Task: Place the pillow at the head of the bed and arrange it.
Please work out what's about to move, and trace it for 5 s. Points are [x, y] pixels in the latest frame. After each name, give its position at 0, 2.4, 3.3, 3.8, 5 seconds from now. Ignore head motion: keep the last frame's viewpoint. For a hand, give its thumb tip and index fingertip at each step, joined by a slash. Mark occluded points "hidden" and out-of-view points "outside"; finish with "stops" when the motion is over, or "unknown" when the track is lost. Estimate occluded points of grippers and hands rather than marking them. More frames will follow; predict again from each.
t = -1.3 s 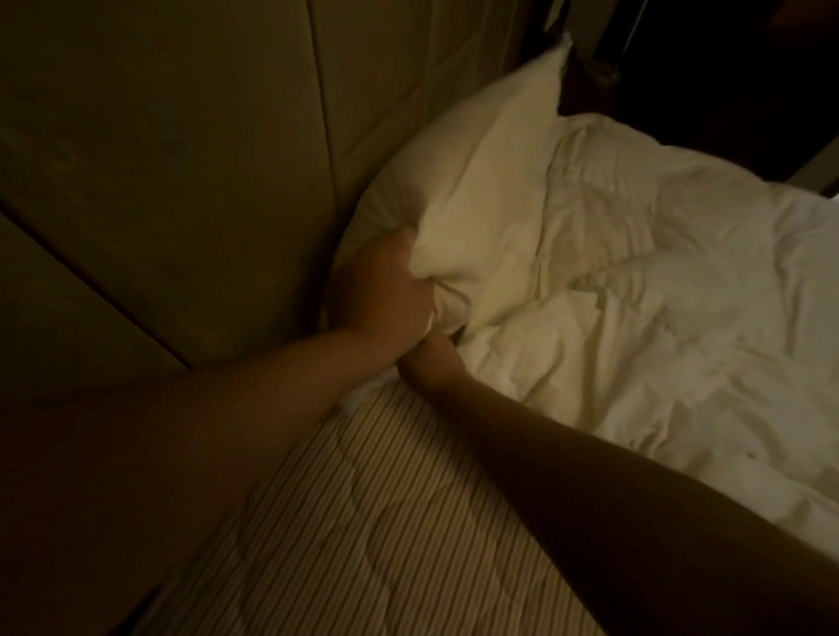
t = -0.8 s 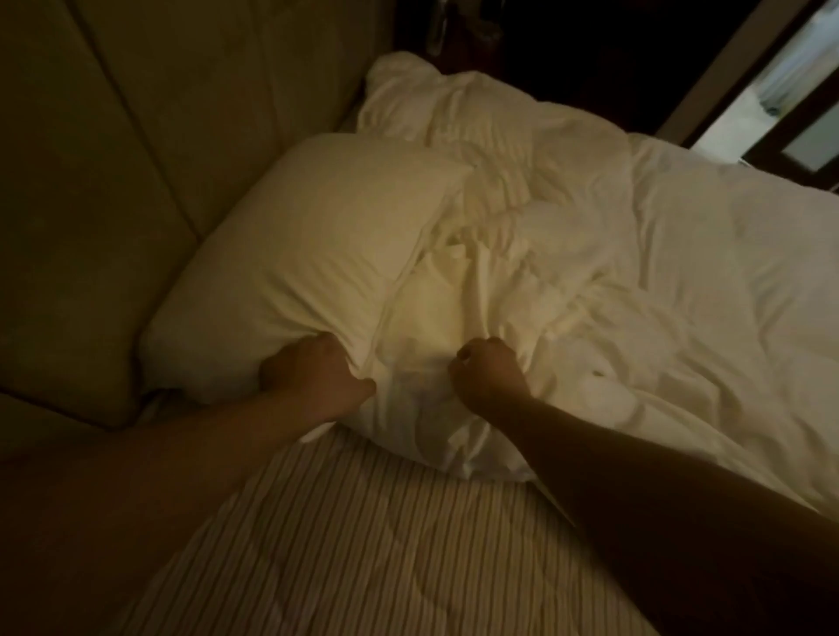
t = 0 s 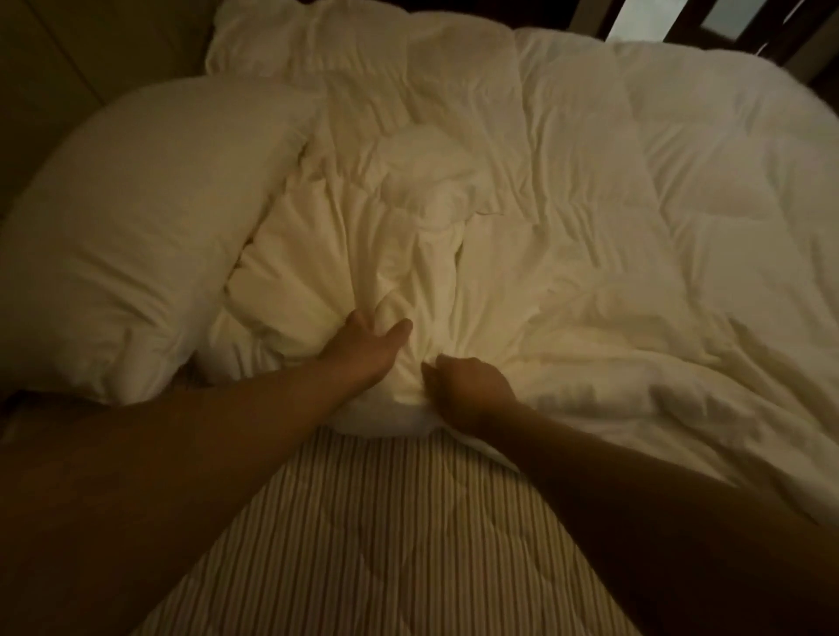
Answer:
white pillow: [144, 229] [144, 229] [113, 245] [135, 232] [145, 194]
white quilted duvet: [551, 223] [208, 623] [276, 314] [305, 258] [380, 167]
left hand: [408, 318]/[360, 311] outside [33, 363]/[50, 322] [166, 307]/[196, 284] [212, 244]/[223, 202]
right hand: [423, 364]/[437, 379] outside [163, 380]/[172, 336] [194, 355]/[181, 326] [255, 212]/[266, 219]

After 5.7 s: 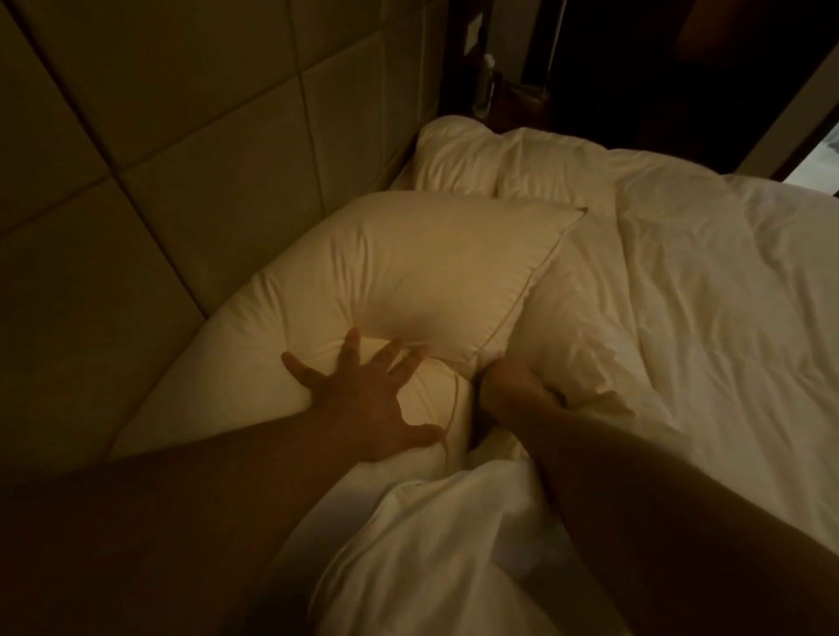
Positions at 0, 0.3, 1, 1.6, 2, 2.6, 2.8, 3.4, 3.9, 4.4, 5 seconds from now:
white pillow: [361, 315] [361, 316] [298, 370] [298, 370] hidden hidden hidden hidden hidden hidden hidden
white quilted duvet: [731, 392] [703, 394] [706, 374] outside hidden outside outside hidden hidden outside outside
left hand: [449, 425]/[424, 341] [452, 442]/[426, 361] [344, 470]/[368, 490] outside unknown

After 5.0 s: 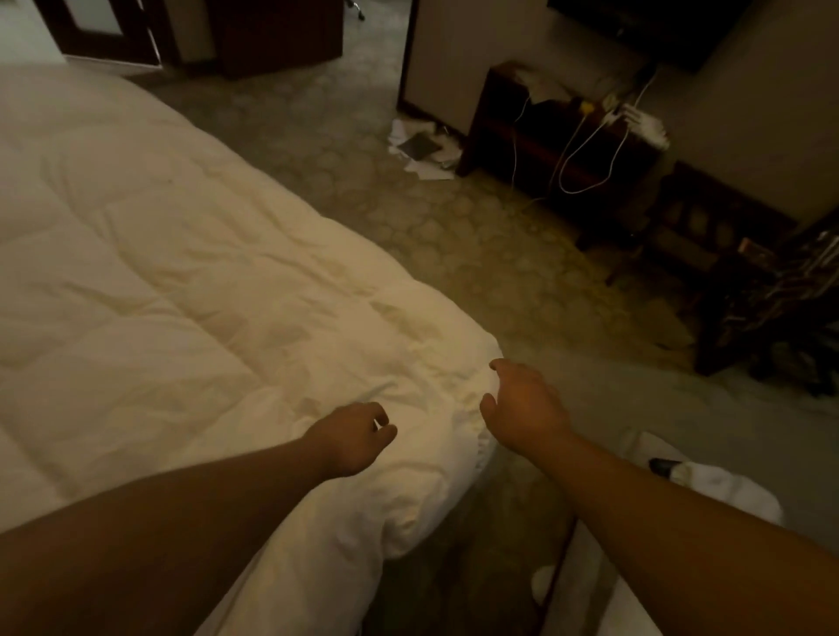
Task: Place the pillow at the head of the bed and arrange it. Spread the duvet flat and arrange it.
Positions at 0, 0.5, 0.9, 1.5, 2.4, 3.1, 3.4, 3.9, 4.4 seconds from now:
white quilted duvet: [184, 302] [184, 302] [354, 333] [391, 305] [328, 225] [241, 182] [166, 158] [142, 112] [115, 89]
left hand: [397, 417]/[387, 418] [447, 370]/[438, 378] [484, 393]/[480, 401] [513, 340]/[471, 342] [487, 228]/[435, 222] [404, 228]/[393, 235] [342, 234]/[320, 230] [284, 150]/[260, 168] [226, 79]/[190, 65]
right hand: [485, 385]/[496, 355] [520, 368]/[527, 343] [494, 382]/[508, 344] [484, 311]/[497, 312] [500, 241]/[491, 232] [449, 172]/[437, 172] [386, 132]/[374, 133] [315, 126]/[306, 128] [263, 102]/[252, 91]

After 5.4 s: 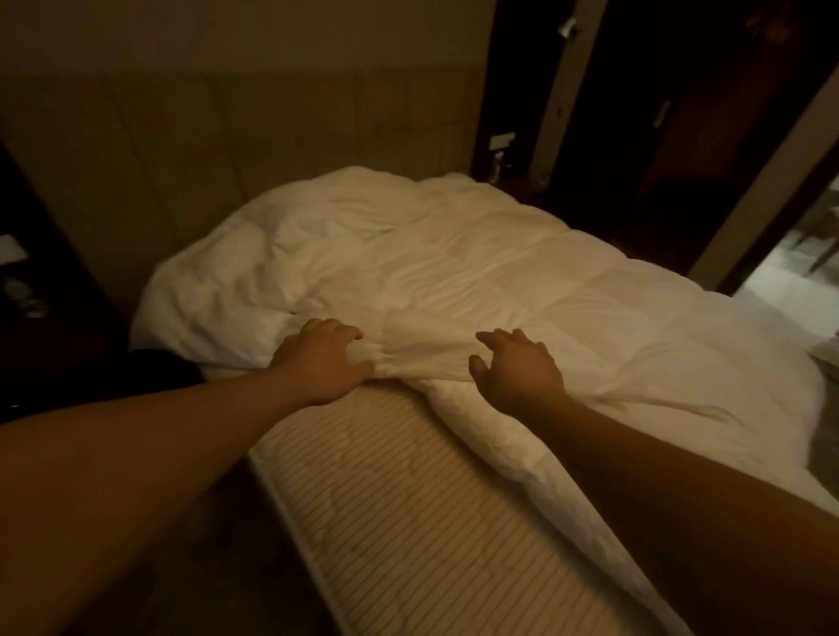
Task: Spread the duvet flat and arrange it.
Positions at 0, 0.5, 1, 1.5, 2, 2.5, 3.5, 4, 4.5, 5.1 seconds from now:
white quilted duvet: [485, 295] [485, 295] [485, 295] [485, 295] [485, 295] [255, 283] [270, 176] [342, 161] [353, 157] [624, 363]
left hand: [367, 360]/[353, 326] [184, 358]/[175, 333] [111, 279]/[106, 261] [56, 268]/[60, 257] [104, 309]/[110, 301] [166, 335]/[177, 324] [189, 218]/[215, 217] [263, 162]/[269, 167] [347, 109]/[348, 90] [335, 176]/[345, 173]
right hand: [461, 352]/[468, 327] [291, 324]/[304, 295] [207, 248]/[217, 227] [138, 246]/[150, 230] [159, 295]/[173, 289] [200, 346]/[216, 330] [231, 212]/[250, 221] [309, 183]/[319, 193] [366, 123]/[390, 116] [363, 207]/[380, 205]

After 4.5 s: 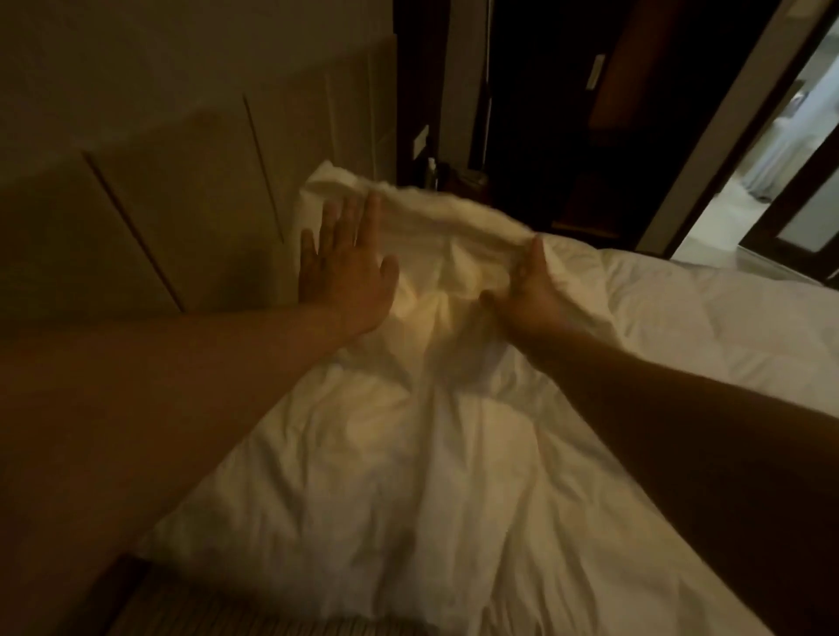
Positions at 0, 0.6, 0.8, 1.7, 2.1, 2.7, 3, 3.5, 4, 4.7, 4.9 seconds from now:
white quilted duvet: [498, 393] outside stops
left hand: [393, 253]/[372, 193] [404, 419]/[399, 385] [508, 429]/[502, 384] unknown
right hand: [479, 279]/[525, 237] [542, 481]/[554, 442] [639, 495]/[644, 455] unknown

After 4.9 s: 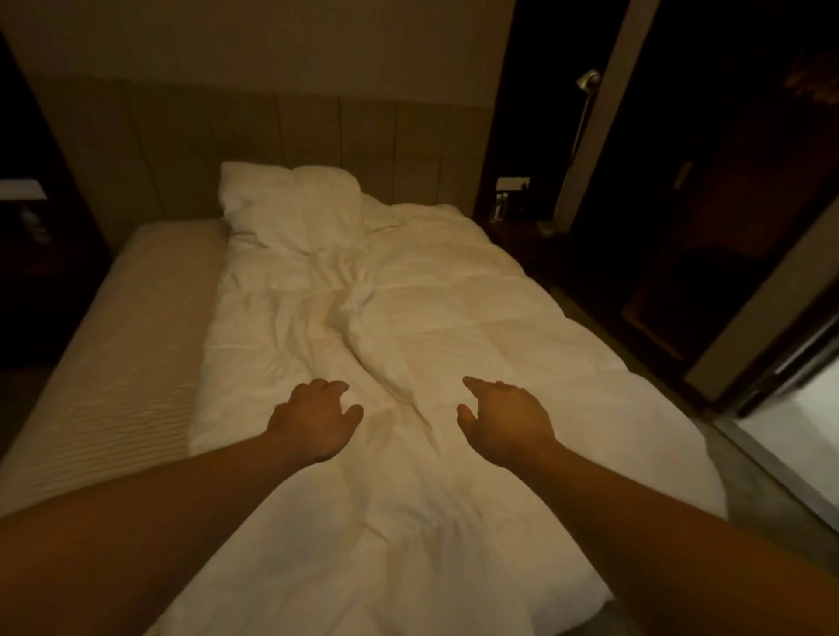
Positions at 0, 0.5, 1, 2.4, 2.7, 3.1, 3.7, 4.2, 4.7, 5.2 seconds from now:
white quilted duvet: [406, 361] [406, 361] [398, 380] [408, 550] [384, 595] [381, 576] [428, 560] [393, 566] [345, 603] [407, 497]
left hand: [363, 400]/[347, 379] [387, 409]/[371, 394] [413, 466]/[397, 443] outside outside outside outside outside outside outside
right hand: [458, 393]/[465, 364] [417, 384]/[425, 371] [443, 393]/[448, 408] outside outside outside outside outside outside outside/[413, 606]

